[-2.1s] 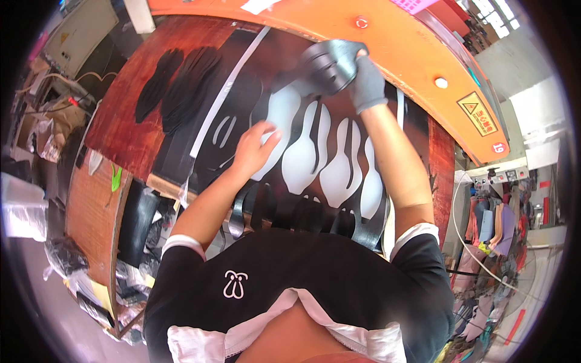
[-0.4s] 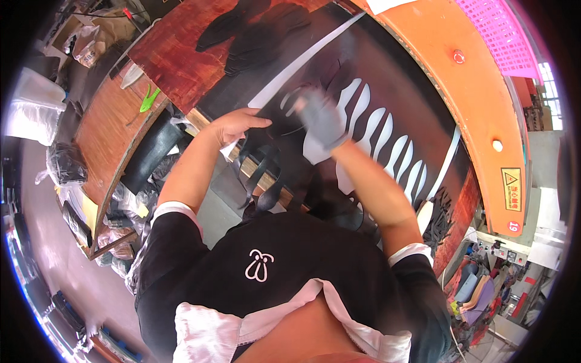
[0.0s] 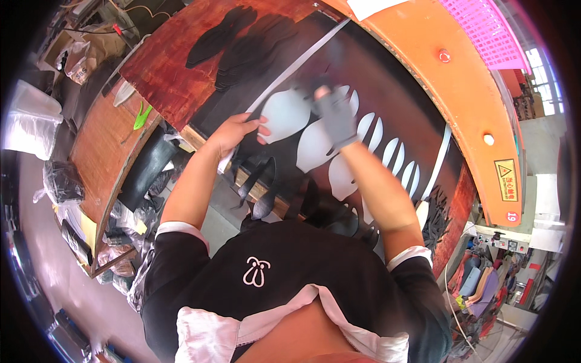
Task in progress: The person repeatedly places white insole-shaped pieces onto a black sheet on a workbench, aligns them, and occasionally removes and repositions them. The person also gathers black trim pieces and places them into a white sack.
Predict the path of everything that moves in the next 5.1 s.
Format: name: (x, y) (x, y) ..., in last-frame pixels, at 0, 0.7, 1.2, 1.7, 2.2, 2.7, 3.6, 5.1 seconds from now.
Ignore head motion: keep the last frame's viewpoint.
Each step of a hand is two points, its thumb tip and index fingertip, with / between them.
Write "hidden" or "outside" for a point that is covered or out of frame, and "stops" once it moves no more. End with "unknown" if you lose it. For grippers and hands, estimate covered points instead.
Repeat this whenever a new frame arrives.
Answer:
stack of black cut insole-shaped pieces: (327, 65) (476, 76) (396, 118) outside (257, 42) stops
cream insole-shaped cutting die: (422, 216) (422, 216) (422, 216) (422, 216) (416, 227) (412, 234) (439, 231) (400, 100)
pile of black trim scraps: (438, 214) (438, 214) (438, 214) (438, 214) (438, 214) (438, 214) (438, 214) (424, 216)
left hand: (261, 127)/(266, 124) (281, 115)/(278, 93) (306, 131)/(307, 111) (272, 140)/(264, 118) (270, 141)/(263, 118) (266, 125)/(265, 106) (264, 119)/(263, 101) (256, 106)/(253, 89)
right hand: (315, 92)/(318, 90) (506, 88)/(502, 79) (456, 92)/(441, 89) outside (246, 134)/(242, 112) (405, 234)/(421, 235) (441, 239)/(437, 223) (428, 214)/(432, 210)

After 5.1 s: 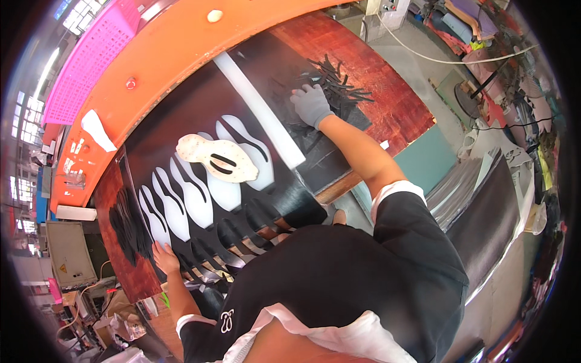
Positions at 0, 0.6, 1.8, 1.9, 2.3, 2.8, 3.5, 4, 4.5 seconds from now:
pile of black trim scraps: (325, 93) (263, 54) stops
white woven sack: hidden hidden (350, 112) (350, 112) (350, 112) (345, 96) (354, 93) (398, 107) (418, 154)
left hand: (165, 245)/(156, 242) (285, 90)/(268, 84) (329, 130)/(337, 110) (328, 136)/(339, 115) (305, 101)/(317, 89) (292, 97)/(308, 84) (292, 98)/(306, 84) (343, 107)/(350, 82) (391, 104)/(396, 96)
right hand: (296, 108)/(293, 100) (342, 143)/(349, 114) (340, 110)/(344, 103) (341, 108)/(345, 102) (362, 108)/(361, 111) (347, 104)/(349, 112) (365, 92)/(365, 98) (415, 110)/(414, 119) (463, 190)/(463, 192)

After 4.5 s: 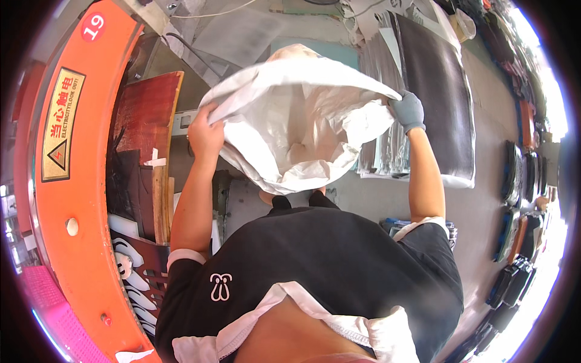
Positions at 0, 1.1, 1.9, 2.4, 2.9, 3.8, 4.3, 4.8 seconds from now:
pile of black trim scraps: (117, 172) (117, 172) (117, 172) (117, 172) (117, 172) (117, 172) (117, 172) (138, 177)
white woven sack: (298, 123) (362, 148) (371, 146) (339, 135) (289, 147) (223, 161) (234, 166) (240, 166)
left hand: (216, 117)/(213, 102) (309, 102)/(302, 86) (345, 121)/(341, 97) (273, 138)/(261, 129) (171, 207)/(153, 203) (175, 232)/(163, 225) (105, 197)/(97, 209) (159, 182)/(131, 174)
right hand: (387, 96)/(391, 96) (445, 113)/(441, 111) (447, 113)/(443, 109) (409, 93)/(408, 87) (312, 95)/(319, 99) (230, 128)/(239, 136) (239, 134)/(252, 141) (248, 139)/(260, 143)

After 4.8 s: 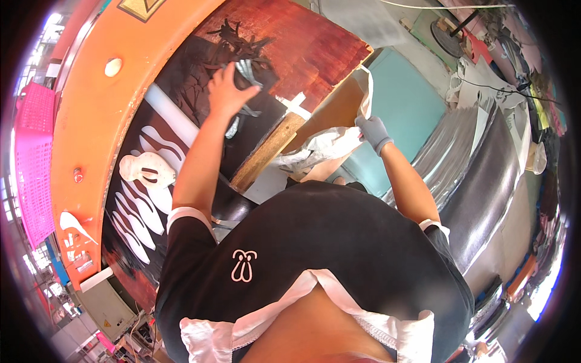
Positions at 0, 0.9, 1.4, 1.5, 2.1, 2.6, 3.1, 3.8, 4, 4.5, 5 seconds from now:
pile of black trim scraps: (227, 71) (294, 83) (303, 83) (303, 83) (325, 68) (368, 93) (369, 122) stops
white woven sack: (329, 132) (347, 131) (340, 131) (338, 132) (345, 112) (371, 122) (368, 127) (372, 122) (369, 120) (373, 121) (375, 131)
left hand: (257, 90)/(232, 63) (358, 117)/(368, 97) (306, 119)/(291, 90) (304, 117)/(292, 90) (323, 116)/(331, 96) (350, 81)/(346, 55) (322, 73)/(320, 58) (311, 56)/(308, 43) (349, 78)/(348, 63) (383, 112)/(392, 98) (234, 56)/(215, 55)
right hand: (356, 118)/(359, 128) (363, 123)/(364, 133) (361, 128)/(362, 138) (358, 129)/(360, 139) (361, 114)/(362, 125) (380, 134)/(379, 143) (385, 143)/(384, 151) (391, 130)/(389, 140) (387, 129)/(386, 136) (388, 125)/(388, 136) (396, 136)/(394, 142)

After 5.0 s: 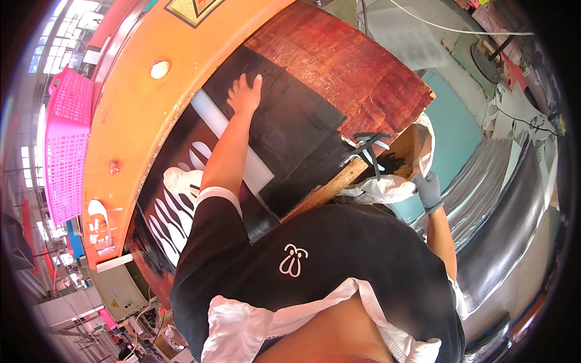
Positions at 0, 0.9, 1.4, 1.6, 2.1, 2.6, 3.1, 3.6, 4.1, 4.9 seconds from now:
left hand: (262, 82)/(245, 78) (402, 157)/(410, 148) (270, 116)/(250, 109) (304, 138)/(286, 122) (399, 150)/(400, 137) (402, 156)/(402, 133) (320, 169)/(326, 152) (330, 146)/(324, 139) (290, 181)/(292, 154) (304, 185)/(308, 171)
right hand: (414, 171)/(412, 178) (400, 159)/(399, 170) (405, 164)/(403, 173) (403, 164)/(401, 171) (401, 161)/(399, 171) (402, 162)/(399, 171) (402, 165)/(401, 174) (401, 162)/(400, 170) (408, 167)/(406, 174) (406, 166)/(402, 173)

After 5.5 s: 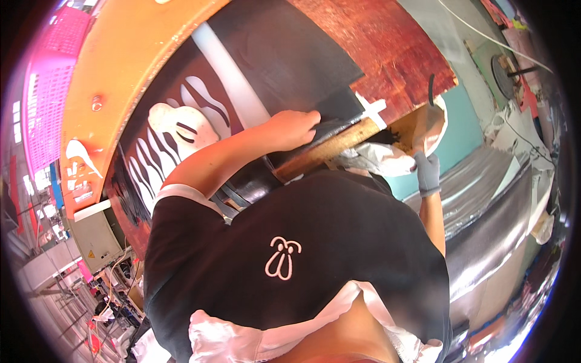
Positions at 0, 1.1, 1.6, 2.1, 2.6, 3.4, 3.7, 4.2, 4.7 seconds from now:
pile of black trim scraps: (385, 137) (385, 137) (385, 137) (385, 137) (385, 137) (385, 137) (396, 144) (407, 140) (418, 137)
white woven sack: (405, 138) (395, 130) (399, 128) (405, 129) (400, 133) (416, 132) (404, 139) (406, 140) (442, 143)
left hand: (311, 134)/(308, 125) (313, 35)/(304, 33) (419, 66)/(406, 59) (397, 133)/(399, 124) (279, 47)/(267, 46) (368, 164)/(379, 141) (340, 178)/(348, 158) (362, 163)/(362, 152) (383, 193)/(394, 177)
right hand: (415, 151)/(413, 162) (407, 141)/(403, 151) (413, 140)/(408, 151) (420, 140)/(415, 148) (422, 153)/(417, 160) (433, 157)/(427, 163) (435, 172)/(431, 179) (449, 145)/(445, 152) (487, 143)/(483, 147)

